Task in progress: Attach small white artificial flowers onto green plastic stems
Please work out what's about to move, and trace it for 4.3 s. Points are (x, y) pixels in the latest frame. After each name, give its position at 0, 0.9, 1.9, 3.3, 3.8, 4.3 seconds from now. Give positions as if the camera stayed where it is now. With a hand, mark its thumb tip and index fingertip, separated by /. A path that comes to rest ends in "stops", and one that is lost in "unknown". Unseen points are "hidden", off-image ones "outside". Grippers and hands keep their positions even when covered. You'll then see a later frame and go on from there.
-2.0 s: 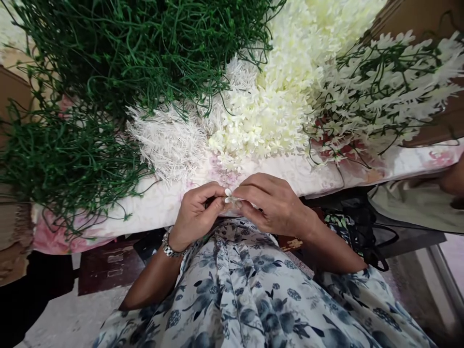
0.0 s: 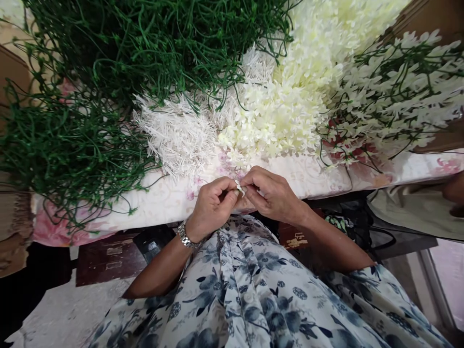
white artificial flower: (239, 188) (245, 189) (216, 162) (199, 195) (206, 195) (200, 215)
green plastic stem: (235, 191) (241, 193) (223, 211) (218, 184) (219, 180) (208, 192)
white artificial flower: hidden hidden hidden (239, 163) (243, 169) (222, 195)
left hand: (235, 192)/(236, 199) (237, 194)/(239, 203) (220, 169)/(218, 181) (221, 184)/(223, 184) (224, 184)/(228, 180) (220, 197)/(221, 191)
right hand: (248, 188)/(244, 191) (255, 189)/(251, 193) (240, 218)/(235, 193) (250, 164)/(244, 167) (255, 176)/(246, 177) (234, 195)/(225, 196)

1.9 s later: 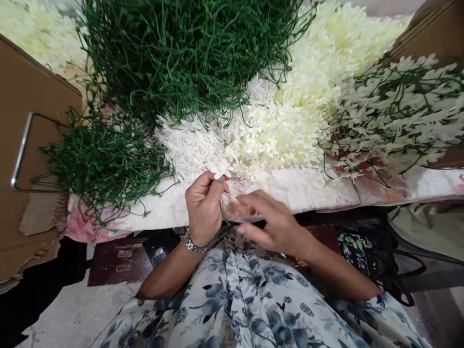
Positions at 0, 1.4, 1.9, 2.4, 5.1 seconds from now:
white artificial flower: (220, 172) (205, 201) (211, 202) (205, 220) hidden
green plastic stem: (225, 217) (223, 192) (224, 189) (213, 200) hidden
white artificial flower: hidden (242, 174) (246, 180) (225, 202) (210, 193)
left hand: (224, 178)/(222, 189) (225, 192)/(228, 192) (228, 193)/(232, 190) (223, 204)/(225, 199) unknown
right hand: (241, 225)/(237, 201) (252, 175)/(247, 178) (257, 186)/(249, 187) (237, 203)/(228, 204) (219, 195)/(215, 201)

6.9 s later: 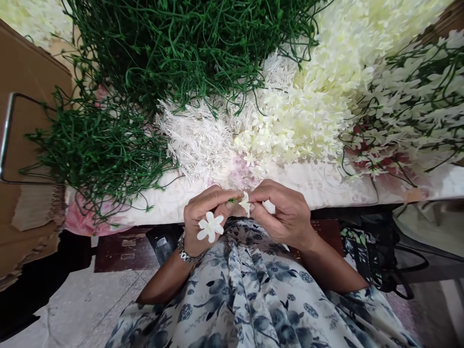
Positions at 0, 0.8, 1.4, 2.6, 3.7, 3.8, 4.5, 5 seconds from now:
white artificial flower: (210, 227) (239, 236) (243, 230) (235, 209) (236, 209) (237, 209) (227, 206) (223, 212)
green plastic stem: (231, 202) (238, 218) (234, 222) (243, 205) (243, 205) (244, 205) (240, 200) (238, 206)
left hand: (232, 202)/(242, 197) (237, 211)/(247, 210) (233, 207)/(234, 220) (247, 205)/(246, 213) (241, 205)/(240, 212) (242, 204)/(242, 210) (246, 204)/(245, 205) (247, 209)/(246, 212)
right hand: (253, 204)/(247, 206) (255, 209)/(251, 209) (255, 204)/(248, 208) (259, 205)/(253, 205) (255, 197)/(249, 204) (256, 197)/(251, 203) (270, 207)/(260, 203) (265, 213)/(257, 208)

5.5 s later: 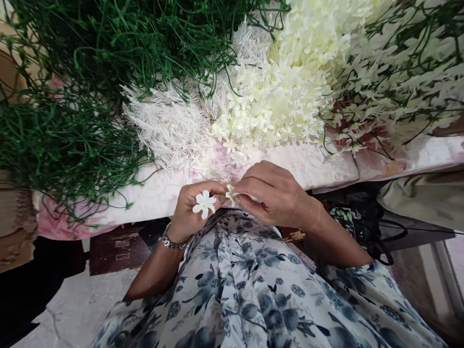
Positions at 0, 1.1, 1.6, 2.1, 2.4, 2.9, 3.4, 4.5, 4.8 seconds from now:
white artificial flower: (204, 203) (214, 222) hidden hidden hidden hidden hidden hidden hidden
green plastic stem: (220, 196) (232, 192) hidden hidden hidden hidden hidden hidden hidden
white artificial flower: (231, 193) (246, 189) hidden hidden hidden hidden hidden hidden hidden
green plastic stem: hidden hidden hidden hidden hidden hidden hidden (104, 210) (94, 221)
left hand: (226, 199)/(227, 201) (234, 204)/(237, 184) (237, 203)/(248, 189) (215, 187)/(223, 183) (201, 183)/(211, 178) (164, 191)/(171, 182) (105, 209)/(112, 213) (90, 226)/(99, 220) (77, 235)/(82, 231)
right hand: (240, 196)/(238, 196) (259, 188)/(251, 192) (387, 146)/(380, 142) (342, 157)/(340, 146) (252, 167)/(247, 164) (244, 162)/(244, 165) (250, 168)/(246, 165) (242, 172)/(236, 170) (242, 172)/(236, 171)

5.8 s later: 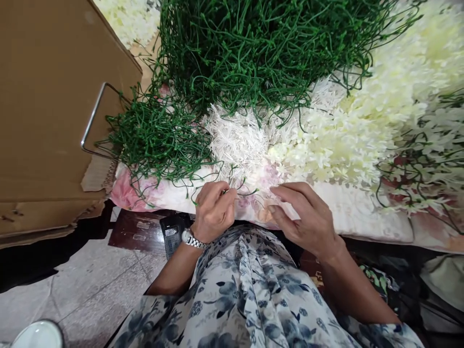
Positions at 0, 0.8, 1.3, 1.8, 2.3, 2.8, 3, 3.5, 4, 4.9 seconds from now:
green plastic stem: (241, 193) (265, 182) (273, 182) (267, 202) (265, 202) (267, 208) (268, 206) (271, 208) (272, 215) (287, 215)
white artificial flower: hidden hidden hidden hidden hidden hidden (300, 195) (287, 205) (287, 210) (306, 218)
left hand: (228, 199)/(238, 195) (208, 175)/(218, 173) (181, 225)/(208, 225) (261, 202)/(264, 187) (263, 202)/(267, 201) (266, 209)/(269, 210) (270, 207)/(271, 208) (280, 204)/(281, 203) (281, 210)/(284, 208) (290, 215)/(303, 207)
right hand: (273, 205)/(269, 192) (271, 192)/(266, 193) (281, 196)/(277, 197) (276, 217)/(272, 217) (305, 216)/(299, 210) (296, 189)/(292, 194) (304, 195)/(299, 197) (295, 208)/(291, 208) (292, 213)/(289, 212) (313, 222)/(308, 222)

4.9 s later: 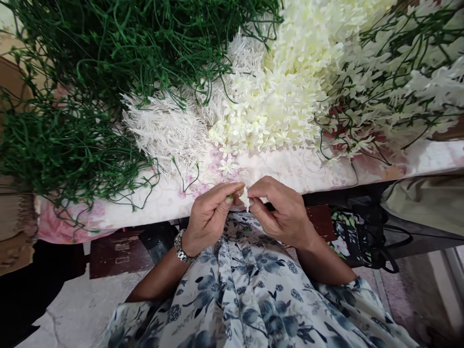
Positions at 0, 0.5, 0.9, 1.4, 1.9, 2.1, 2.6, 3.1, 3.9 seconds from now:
green plastic stem: (231, 200) (240, 201) (240, 199) (238, 198) stops
white artificial flower: (245, 198) (248, 196) (246, 195) (245, 194) (243, 192) stops
left hand: (233, 198)/(245, 186) (239, 197)/(239, 195) (239, 197)/(240, 195) (236, 197)/(240, 198) (234, 196)/(238, 201) stops
right hand: (254, 200)/(246, 202) (257, 198)/(251, 200) (256, 198)/(249, 199) (254, 198)/(248, 197) (251, 193)/(247, 197) (249, 193)/(245, 196) stops

